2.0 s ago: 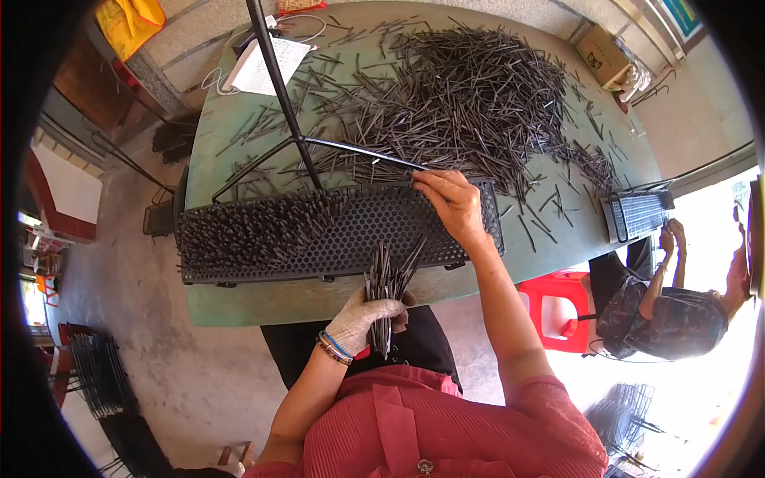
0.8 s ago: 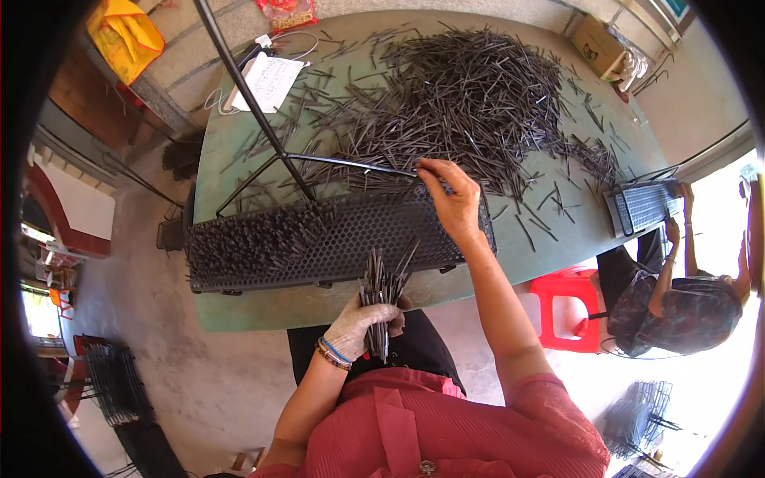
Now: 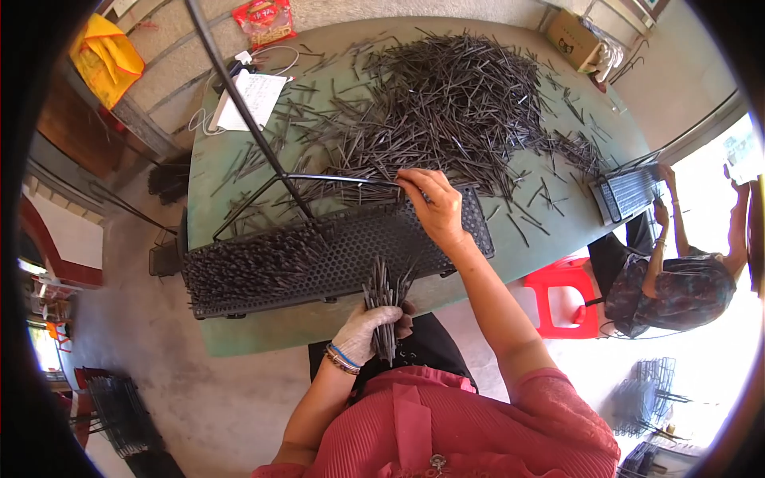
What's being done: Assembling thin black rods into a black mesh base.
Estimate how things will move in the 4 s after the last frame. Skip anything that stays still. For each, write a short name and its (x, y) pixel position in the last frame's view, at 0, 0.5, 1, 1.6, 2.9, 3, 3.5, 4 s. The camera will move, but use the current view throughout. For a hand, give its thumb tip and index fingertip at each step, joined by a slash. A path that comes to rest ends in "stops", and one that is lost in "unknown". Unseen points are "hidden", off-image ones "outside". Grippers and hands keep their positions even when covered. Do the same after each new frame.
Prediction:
right hand: (403, 184)/(403, 172) (407, 189)/(406, 176) (404, 184)/(405, 171) (400, 197)/(402, 185) (404, 190)/(406, 183) (406, 181)/(410, 175) (409, 201)/(408, 190) (398, 194)/(398, 184)

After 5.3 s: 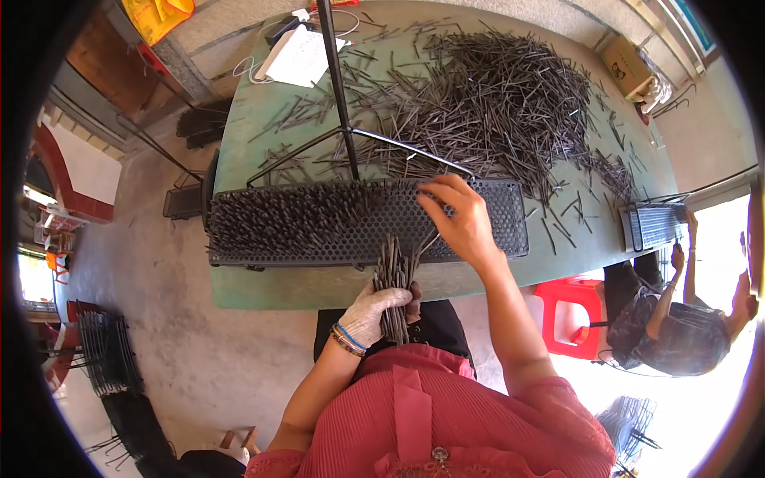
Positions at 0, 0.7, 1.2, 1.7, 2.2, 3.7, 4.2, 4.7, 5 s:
bundle of thin black rods: (393, 289) (375, 293) (377, 291) (380, 291) (386, 289) (382, 285) (392, 287) stops
few thin black rods: hidden (422, 242) (435, 236) (423, 233) (404, 166) hidden hidden hidden hidden
few thin black rods: hidden hidden hidden hidden hidden (439, 246) (412, 167) stops
left hand: (404, 294)/(415, 289) (387, 301)/(398, 280) (390, 289)/(396, 277) (393, 292)/(400, 285) (402, 289)/(408, 284) (397, 286)/(402, 276) (404, 284)/(411, 272) stops
right hand: (424, 204)/(423, 189) (450, 235)/(434, 218) (423, 268)/(418, 253) (430, 231)/(425, 218) (407, 166)/(405, 156) (440, 270)/(425, 259) (420, 173)/(420, 160) stops

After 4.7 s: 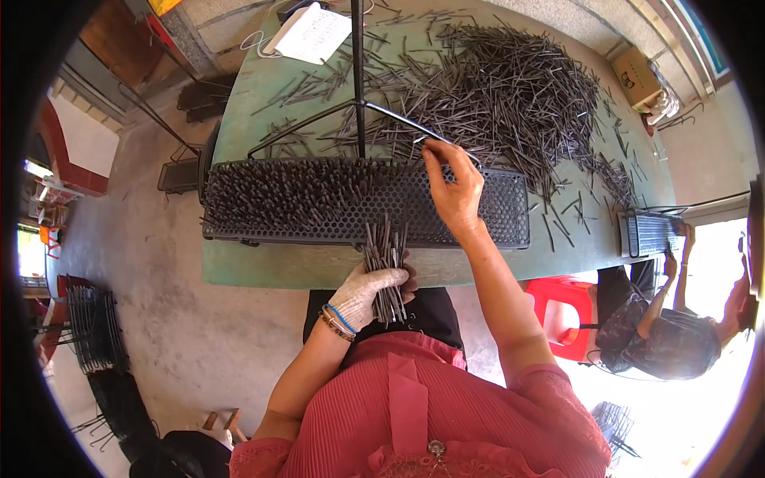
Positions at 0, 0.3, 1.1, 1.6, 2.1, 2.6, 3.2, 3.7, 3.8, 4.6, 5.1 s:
bundle of thin black rods: (386, 271) (386, 270) (383, 273) (363, 272) (376, 271) (395, 278) (401, 266) (398, 265) (398, 265) (392, 259) (401, 263)
few thin black rods: (418, 148) (418, 148) (407, 167) hidden hidden hidden hidden hidden hidden hidden hidden
few thin black rods: hidden hidden hidden hidden hidden (421, 241) (422, 149) (417, 154) (416, 154) hidden hidden
left hand: (401, 273)/(406, 256) (398, 271)/(405, 255) (397, 277)/(401, 268) (376, 282)/(384, 269) (391, 275)/(397, 263) (410, 287)/(416, 270) (414, 264)/(420, 259) (412, 267)/(418, 258) (411, 266)/(418, 257) (406, 263)/(411, 254) (416, 269)/(421, 260)
right hand: (428, 154)/(430, 143) (428, 154)/(432, 141) (417, 173)/(413, 162) (423, 239)/(406, 221) (419, 281)/(403, 270) (418, 249)/(416, 244) (431, 158)/(437, 141) (424, 168)/(427, 150) (422, 169)/(424, 151) (424, 211)/(425, 202) (433, 214)/(428, 212)

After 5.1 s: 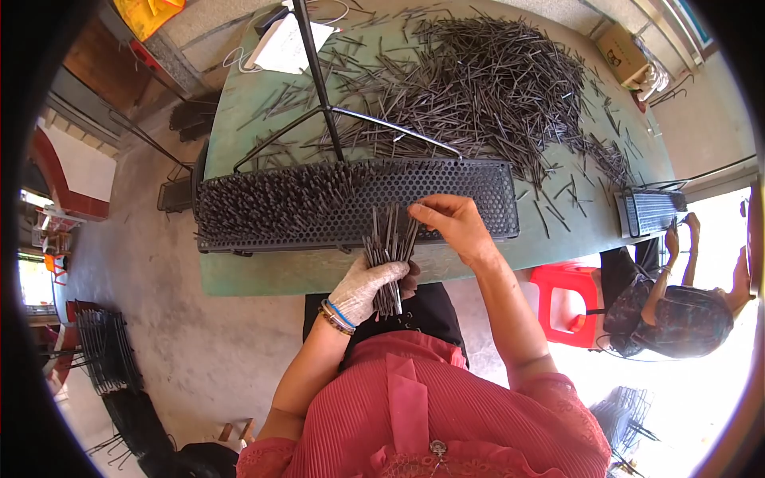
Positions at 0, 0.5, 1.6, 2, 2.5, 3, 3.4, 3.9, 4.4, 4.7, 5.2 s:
few thin black rods: (412, 234) (427, 154) (409, 160) (405, 151) hidden hidden hidden hidden hidden hidden hidden
few thin black rods: hidden hidden hidden hidden (392, 232) (396, 216) (373, 156) (366, 165) (366, 169) hidden hidden
few thin black rods: hidden hidden hidden hidden hidden hidden hidden hidden hidden (378, 228) (398, 177)
right hand: (414, 210)/(411, 208) (436, 147)/(440, 137) (416, 171)/(412, 156) (416, 161)/(411, 145) (396, 214)/(394, 212) (405, 190)/(404, 191) (382, 155)/(384, 146) (372, 164)/(373, 154) (375, 170)/(374, 159) (379, 211)/(380, 208) (414, 147)/(413, 143)

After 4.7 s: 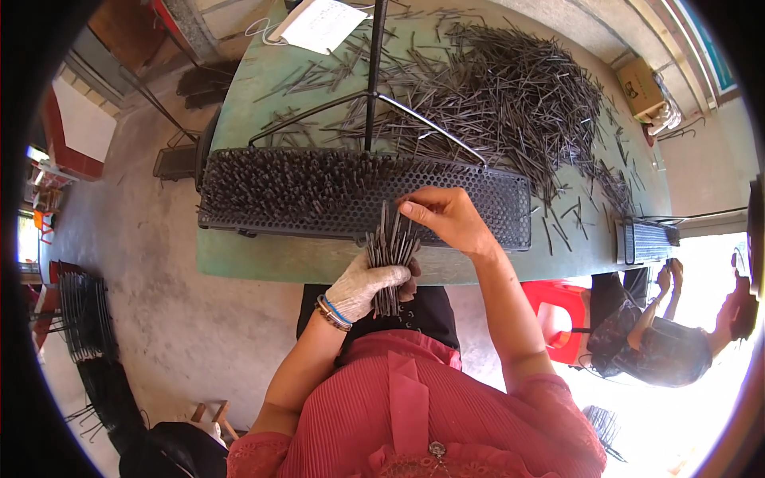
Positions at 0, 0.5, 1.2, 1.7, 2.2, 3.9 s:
few thin black rods: (398, 225) (425, 177) (428, 179) (423, 163) (416, 161) hidden
right hand: (403, 208)/(401, 205) (448, 149)/(444, 145) (445, 160)/(440, 157) (435, 156)/(434, 147) (429, 159)/(425, 148) (423, 214)/(422, 213)

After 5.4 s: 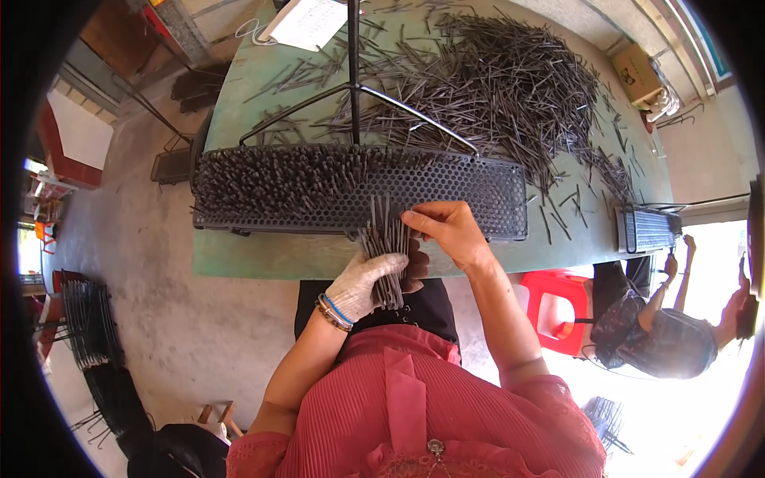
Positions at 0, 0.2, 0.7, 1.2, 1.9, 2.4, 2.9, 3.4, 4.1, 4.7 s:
few thin black rods: (404, 234) (410, 223) (391, 145) (392, 149) (384, 153) hidden hidden hidden hidden hidden
few thin black rods: hidden hidden hidden hidden hidden (393, 226) (418, 192) (422, 174) (419, 155) (419, 156)
left hand: (401, 258)/(415, 247) (399, 252)/(406, 247) (396, 252)/(402, 251) (394, 251)/(400, 250) (395, 251)/(402, 248) (397, 252)/(406, 249) (393, 248)/(400, 241) stops
right hand: (406, 219)/(403, 219) (412, 207)/(408, 209) (396, 147)/(402, 133) (401, 152)/(408, 137) (391, 158)/(392, 143) (394, 213)/(399, 210) (431, 166)/(428, 164) (430, 156)/(430, 150) (431, 154)/(432, 140) (431, 157)/(431, 146)

